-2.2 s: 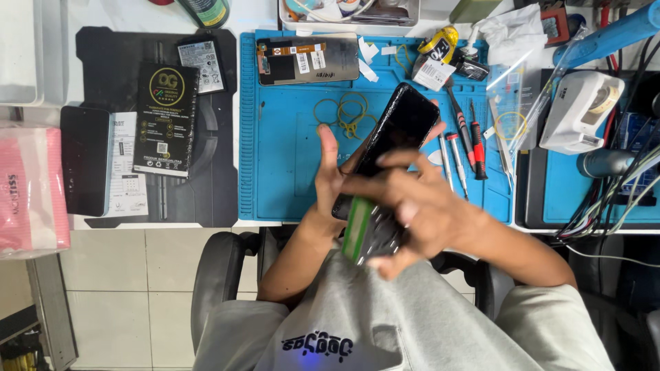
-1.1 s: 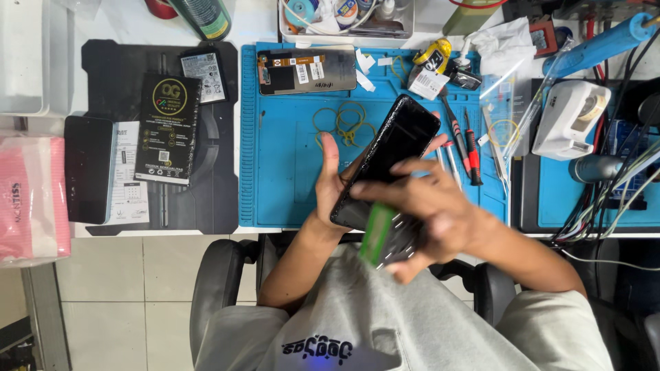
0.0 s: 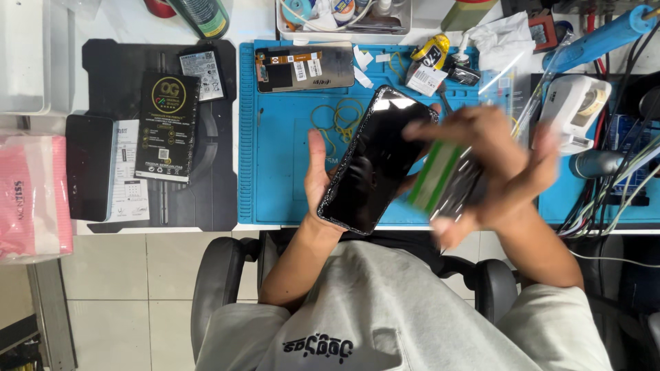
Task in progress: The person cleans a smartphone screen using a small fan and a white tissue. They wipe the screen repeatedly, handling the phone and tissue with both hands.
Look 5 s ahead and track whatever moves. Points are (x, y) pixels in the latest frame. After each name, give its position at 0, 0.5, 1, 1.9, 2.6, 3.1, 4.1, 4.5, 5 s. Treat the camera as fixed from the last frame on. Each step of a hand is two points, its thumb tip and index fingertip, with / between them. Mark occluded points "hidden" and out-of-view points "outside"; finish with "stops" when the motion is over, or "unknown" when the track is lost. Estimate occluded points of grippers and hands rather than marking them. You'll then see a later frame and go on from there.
black smartphone: (376, 160) (376, 162) (379, 165) (372, 169) (382, 154) (375, 152) (381, 158) (376, 140) (262, 207)
small black and green fan: (445, 182) (510, 103) (483, 88) (434, 168) (379, 221) (460, 128) (457, 124) (364, 193) (291, 107)
left hand: (308, 129)/(394, 122) (300, 128)/(404, 110) (307, 134)/(410, 121) (309, 135)/(404, 127) (307, 136)/(391, 128) (302, 126)/(397, 103) (321, 134)/(396, 130) (311, 138)/(393, 121) (227, 217)/(249, 160)
right hand: (425, 220)/(551, 137) (464, 146)/(638, 63) (459, 132)/(628, 38) (416, 237)/(501, 155) (369, 248)/(426, 184) (427, 162)/(534, 76) (416, 174)/(519, 84) (351, 232)/(372, 156) (287, 137)/(280, 43)

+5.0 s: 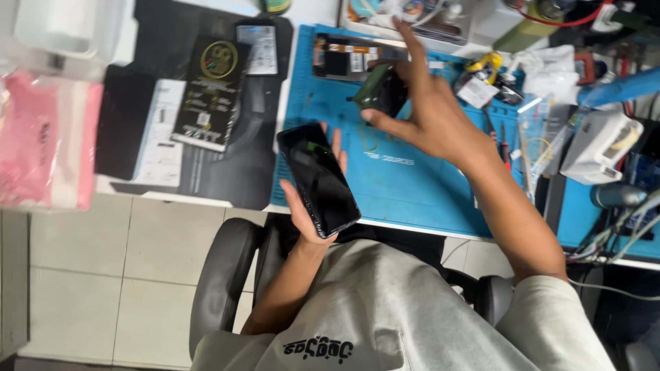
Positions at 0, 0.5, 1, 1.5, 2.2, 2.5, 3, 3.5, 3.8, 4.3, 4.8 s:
black smartphone: (319, 179) (342, 172) (395, 158) (408, 176) (404, 182) (404, 182) (409, 175) stops
small black and green fan: (383, 91) (355, 95) stops
white tissue: (387, 12) (387, 12) (387, 12) (387, 12) (387, 12) (387, 12) (387, 12) (387, 12) outside outside (533, 84)
pink tissue pack: (46, 139) (46, 139) (46, 139) (46, 139) (96, 103) (90, 98) (86, 87) (94, 78) (90, 87) (92, 103) (92, 103)
left hand: (284, 179)/(311, 131) (335, 189)/(296, 139) (363, 174)/(355, 122) (114, 110)/(88, 93) (83, 100)/(84, 96) (55, 76)/(66, 85) (66, 72)/(76, 81) (70, 56)/(67, 58) (59, 4)/outside (418, 77)/outside (504, 26)/(505, 20)
right hand: (364, 119)/(401, 26) (357, 129)/(361, 42) (401, 205)/(454, 122) (423, 208)/(465, 134) (417, 219)/(454, 146) (416, 226)/(456, 148) (437, 218)/(455, 171) (491, 145)/(491, 145) (446, 30)/(449, 5) outside (624, 29)/(632, 35)

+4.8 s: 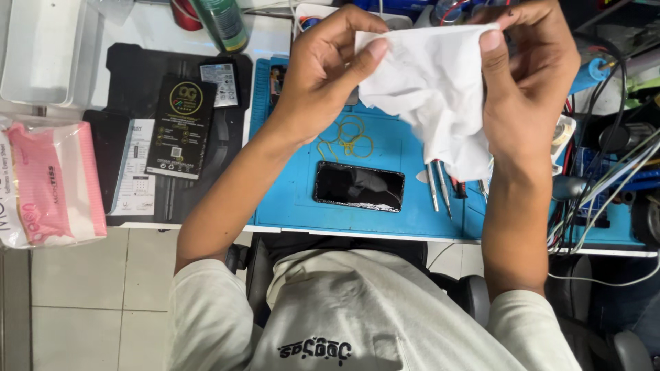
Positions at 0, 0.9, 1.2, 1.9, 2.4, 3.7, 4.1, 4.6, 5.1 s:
white tissue: (433, 91) (389, 95) (407, 82) (422, 165) (432, 135) (417, 115) (372, 106) (377, 114) (405, 119)
left hand: (382, 53)/(385, 47) (360, 11)/outside (364, 58)/outside (330, 89)/(331, 100) (334, 99)/(337, 104) (391, 105)/(388, 108) (348, 67)/(342, 78) (358, 90)/(344, 64) (374, 126)/(372, 88)
right hand: (482, 37)/(490, 39) (437, 144)/(440, 82) (451, 119)/(494, 46) (521, 135)/(567, 132) (545, 120)/(551, 121) (452, 122)/(494, 55) (396, 141)/(422, 75) (398, 128)/(426, 87) (416, 129)/(423, 104)

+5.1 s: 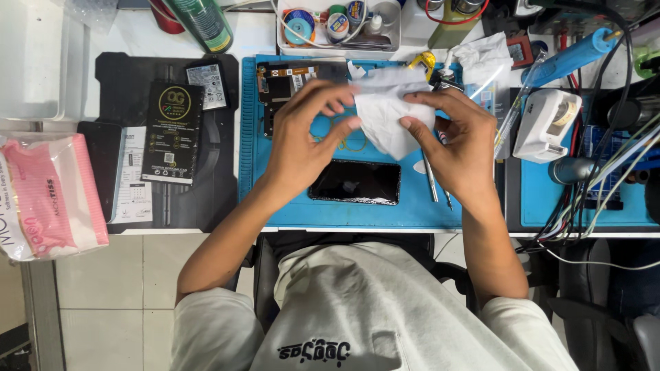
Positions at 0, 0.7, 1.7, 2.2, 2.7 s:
white tissue: (394, 111) (394, 124) (403, 125) (409, 148) (407, 149)
left hand: (359, 121)/(352, 83) (368, 115)/(363, 105) (373, 110)/(369, 90) (375, 142)/(382, 131) (388, 145)/(390, 141)
right hand: (403, 122)/(409, 95) (412, 122)/(417, 108) (417, 131)/(430, 94) (428, 143)/(431, 127) (444, 145)/(429, 121)

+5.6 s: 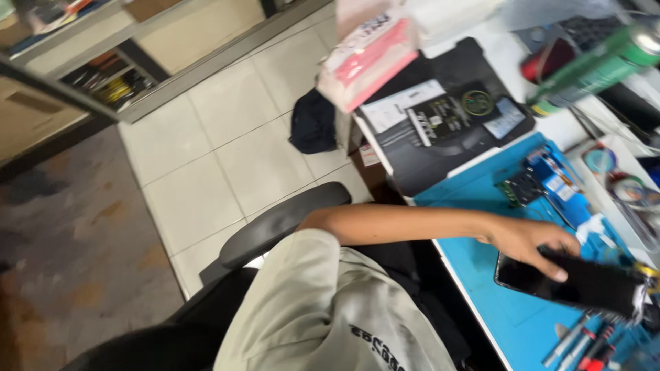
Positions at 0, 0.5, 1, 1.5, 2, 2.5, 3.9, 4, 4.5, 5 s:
black smartphone: (569, 281) outside outside outside outside outside outside outside outside outside
white tissue: hidden outside outside outside outside outside (635, 368) (599, 348) outside (609, 368)
left hand: (562, 280)/(579, 260) (651, 231)/outside outside outside outside outside outside outside outside outside

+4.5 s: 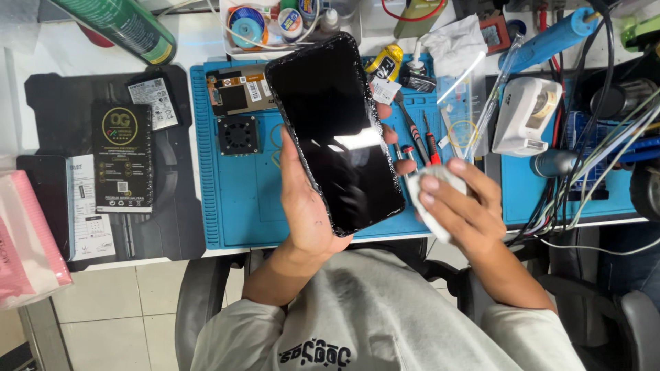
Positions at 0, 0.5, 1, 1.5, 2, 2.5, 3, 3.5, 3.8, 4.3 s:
black smartphone: (335, 134) (335, 131) (338, 134) (333, 139) (299, 163) (292, 195) (290, 194) (299, 176) (302, 151) (316, 157)
white tissue: (433, 196) (408, 213) (417, 222) (424, 214) (408, 225) (399, 244) (382, 250) (391, 250) (458, 186) (393, 248)
left hand: (278, 128)/(358, 105) (287, 122)/(368, 108) (284, 126)/(369, 106) (275, 144)/(355, 118) (242, 197)/(311, 136) (242, 237)/(290, 151) (234, 226)/(285, 147) (240, 186)/(306, 137) (227, 170)/(301, 109) (258, 163)/(329, 118)
right hand: (407, 197)/(412, 197) (407, 216)/(404, 215) (414, 202)/(405, 207) (395, 216)/(398, 210) (388, 229)/(398, 217) (381, 241)/(396, 234) (378, 242)/(386, 239) (392, 212)/(398, 180) (453, 183)/(455, 152) (394, 253)/(393, 216)

